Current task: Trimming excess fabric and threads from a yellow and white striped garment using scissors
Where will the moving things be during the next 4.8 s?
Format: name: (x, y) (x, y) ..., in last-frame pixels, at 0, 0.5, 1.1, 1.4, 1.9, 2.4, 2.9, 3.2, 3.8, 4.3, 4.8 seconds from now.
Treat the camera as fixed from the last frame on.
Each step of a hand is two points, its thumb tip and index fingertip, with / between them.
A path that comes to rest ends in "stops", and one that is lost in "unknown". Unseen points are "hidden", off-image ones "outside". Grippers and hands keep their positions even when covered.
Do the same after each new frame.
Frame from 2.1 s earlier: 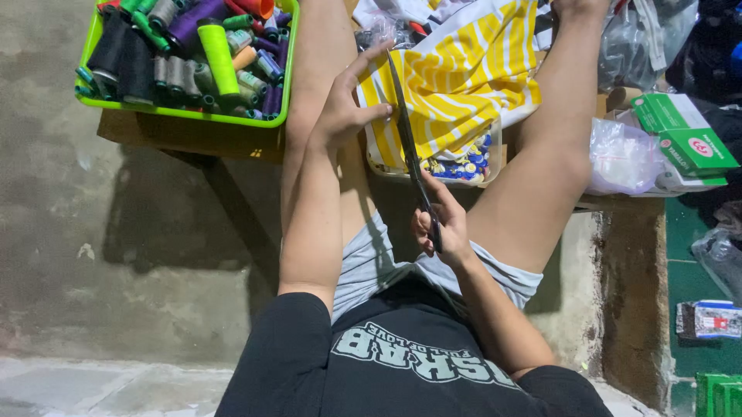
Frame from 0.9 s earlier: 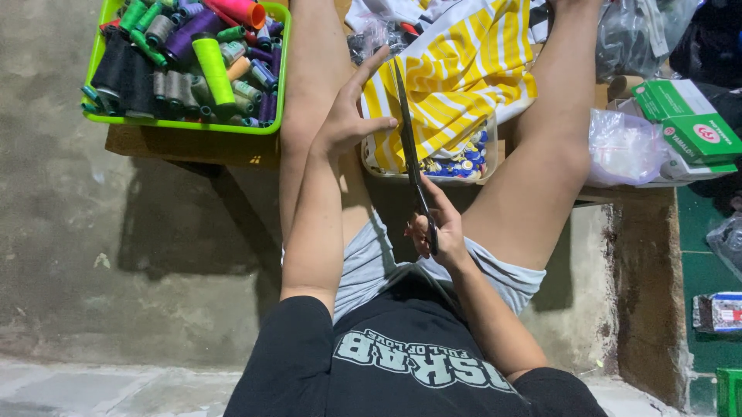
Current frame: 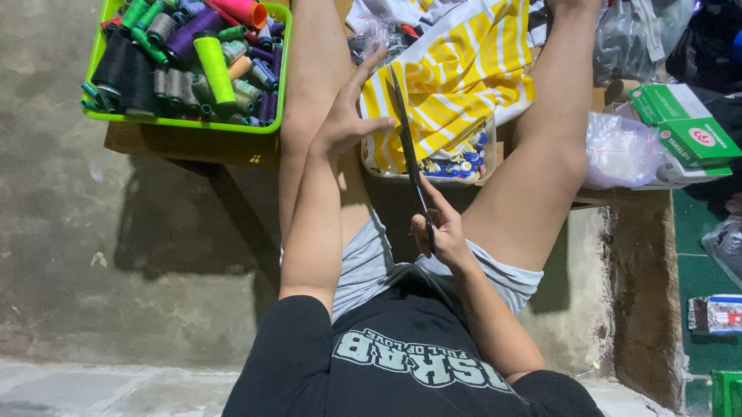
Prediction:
large black tailor scissors: (412, 164) (411, 167) (416, 166) (418, 165) (416, 165) (416, 167) (414, 167) (416, 166) (417, 166) (415, 165) (423, 189)
left hand: (395, 119)/(383, 50) (390, 99)/(389, 62) (405, 120)/(392, 52) (408, 124)/(394, 50) (406, 122)/(392, 49) (395, 98)/(394, 61) (398, 105)/(397, 66) (405, 114)/(398, 55) (406, 120)/(393, 51) (404, 121)/(390, 50) (361, 74)/(363, 50)
right hand: (415, 218)/(421, 174) (417, 222)/(420, 179) (423, 223)/(423, 177) (423, 223)/(424, 176) (416, 221)/(424, 177) (419, 220)/(424, 177) (423, 225)/(420, 179) (424, 225)/(422, 177) (419, 222)/(425, 178) (416, 219)/(424, 176) (438, 247)/(439, 201)

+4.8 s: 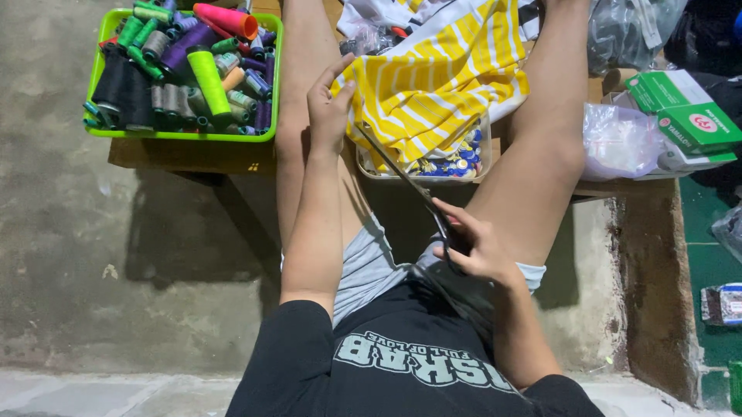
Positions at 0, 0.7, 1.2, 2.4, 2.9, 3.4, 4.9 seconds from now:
large black tailor scissors: (417, 191) (471, 129) (470, 131) (462, 93) stops
yellow and white striped garment: (438, 83) (449, 86) (453, 80) (474, 78) (476, 79) (454, 111) (441, 62)
left hand: (352, 80)/(352, 56) (400, 107)/(408, 84) (409, 112)/(418, 88) (421, 126)/(439, 114) (430, 117)/(443, 100) (425, 131)/(444, 109) (430, 22)/(449, 24)
right hand: (435, 248)/(434, 202) (455, 172)/(470, 147) (453, 183)/(467, 158) (440, 129)/(450, 120) (443, 127)/(453, 117) (473, 110)/(479, 93) (449, 122)/(474, 44)

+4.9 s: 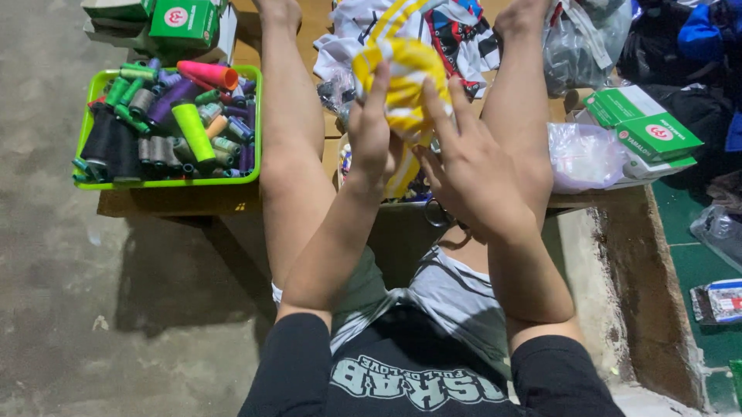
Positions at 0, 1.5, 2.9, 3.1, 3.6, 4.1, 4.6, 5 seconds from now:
yellow and white striped garment: (401, 98) (433, 156) (417, 152) (429, 155) (435, 157) (431, 175) (433, 163) (434, 163)
left hand: (387, 66)/(406, 65) (478, 172)/(435, 160) (431, 195)/(427, 190) (431, 188)/(429, 185) (430, 186)/(432, 186) (409, 171)/(429, 167) (423, 171)/(443, 137) (431, 174)/(454, 134)
right hand: (416, 151)/(428, 82) (406, 199)/(406, 200) (399, 196)/(390, 145) (402, 201)/(390, 158) (397, 205)/(391, 160) (440, 223)/(448, 161) (436, 216)/(455, 184) (456, 187)/(455, 192)

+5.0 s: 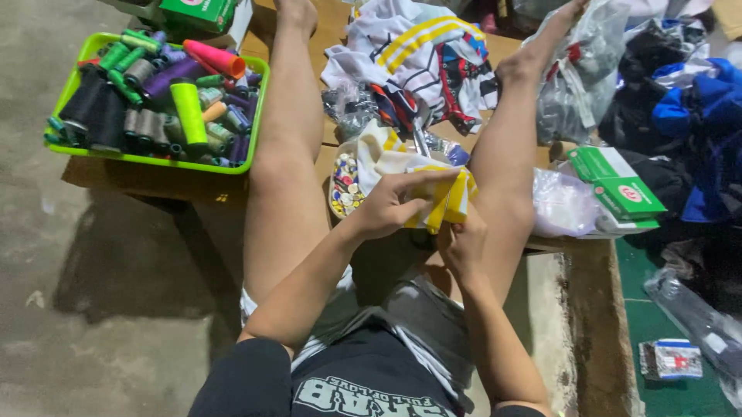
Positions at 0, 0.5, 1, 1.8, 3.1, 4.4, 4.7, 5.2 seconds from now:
large black tailor scissors: (422, 145) (422, 145) (422, 145) (422, 145) (422, 145) (436, 196) (446, 203) (474, 241)
yellow and white striped garment: (431, 188) (422, 187) (442, 196) (467, 130) (450, 70) (430, 111) stops
left hand: (430, 197)/(459, 164) (394, 167)/(421, 130) (365, 176)/(408, 162) (343, 63)/(394, 27) (385, 80)/(388, 44) (367, 154)/(387, 144) (366, 142)/(392, 131) (373, 136)/(375, 119)
right hand: (446, 214)/(444, 218) (432, 222)/(462, 190) (524, 217)/(510, 207) (531, 165)/(553, 141) (550, 97)/(540, 86) (416, 230)/(452, 196) (435, 228)/(445, 202) (488, 296)/(477, 263)

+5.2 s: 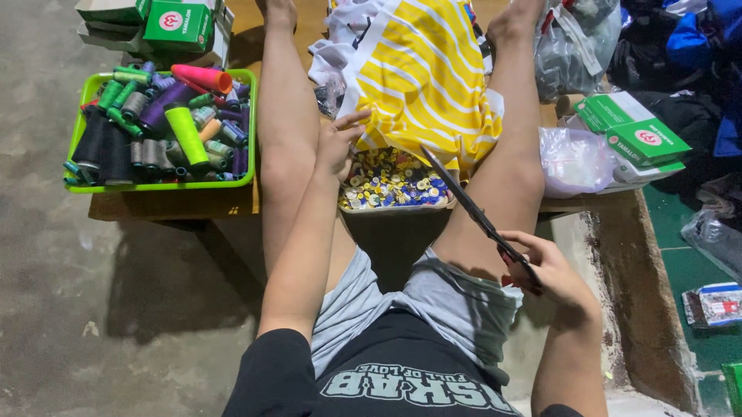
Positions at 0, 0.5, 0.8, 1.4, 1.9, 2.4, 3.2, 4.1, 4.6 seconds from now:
large black tailor scissors: (478, 214) (486, 124) (453, 116) (469, 126) (488, 131) (478, 130) (484, 132) (488, 134) (482, 142)
yellow and white striped garment: (422, 83) (424, 81) (418, 88) (425, 91) (423, 91) (421, 95) (422, 92) (419, 105) (419, 105)
left hand: (365, 125)/(365, 108) (381, 128)/(383, 108) (388, 142)/(392, 119) (383, 142)/(394, 124) (362, 148)/(382, 126) (369, 146)/(380, 126) (376, 142)/(384, 126) (390, 148)/(399, 138) (390, 166)/(411, 139)
right hand: (504, 267)/(490, 236) (444, 172)/(463, 161) (427, 159)/(461, 147) (455, 168)/(471, 143) (462, 162)/(484, 147) (458, 167)/(479, 148) (461, 168)/(481, 150) (460, 169)/(470, 161) (475, 177)/(453, 157)

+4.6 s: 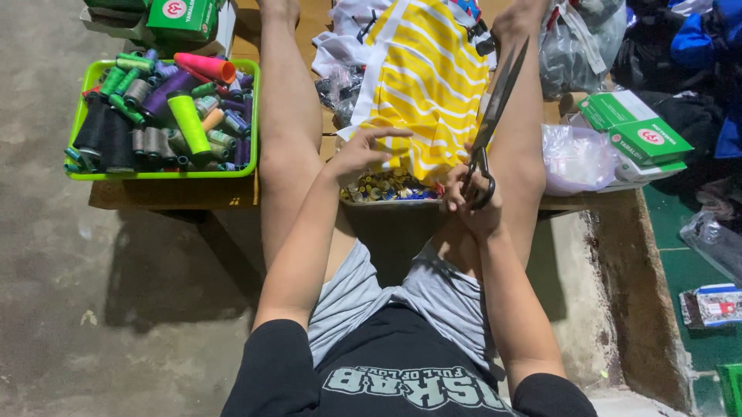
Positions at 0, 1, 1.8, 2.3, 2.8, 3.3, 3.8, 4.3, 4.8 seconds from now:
large black tailor scissors: (487, 130) (495, 137) (481, 136) (438, 160) (434, 182) (427, 205) (414, 216) (410, 209) (407, 194)
left hand: (393, 157)/(414, 129) (377, 163)/(402, 145) (372, 158)/(398, 147) (366, 149)/(395, 142) (392, 142)/(397, 116) (389, 135)/(387, 101) (387, 133)/(384, 95) (386, 141)/(386, 99) (389, 149)/(388, 100)
right hand: (478, 168)/(456, 148) (454, 190)/(469, 147) (445, 192)/(460, 149) (436, 223)/(428, 172) (441, 238)/(417, 189) (444, 264)/(411, 220) (426, 268)/(407, 230) (422, 259)/(406, 224) (408, 243)/(400, 209)

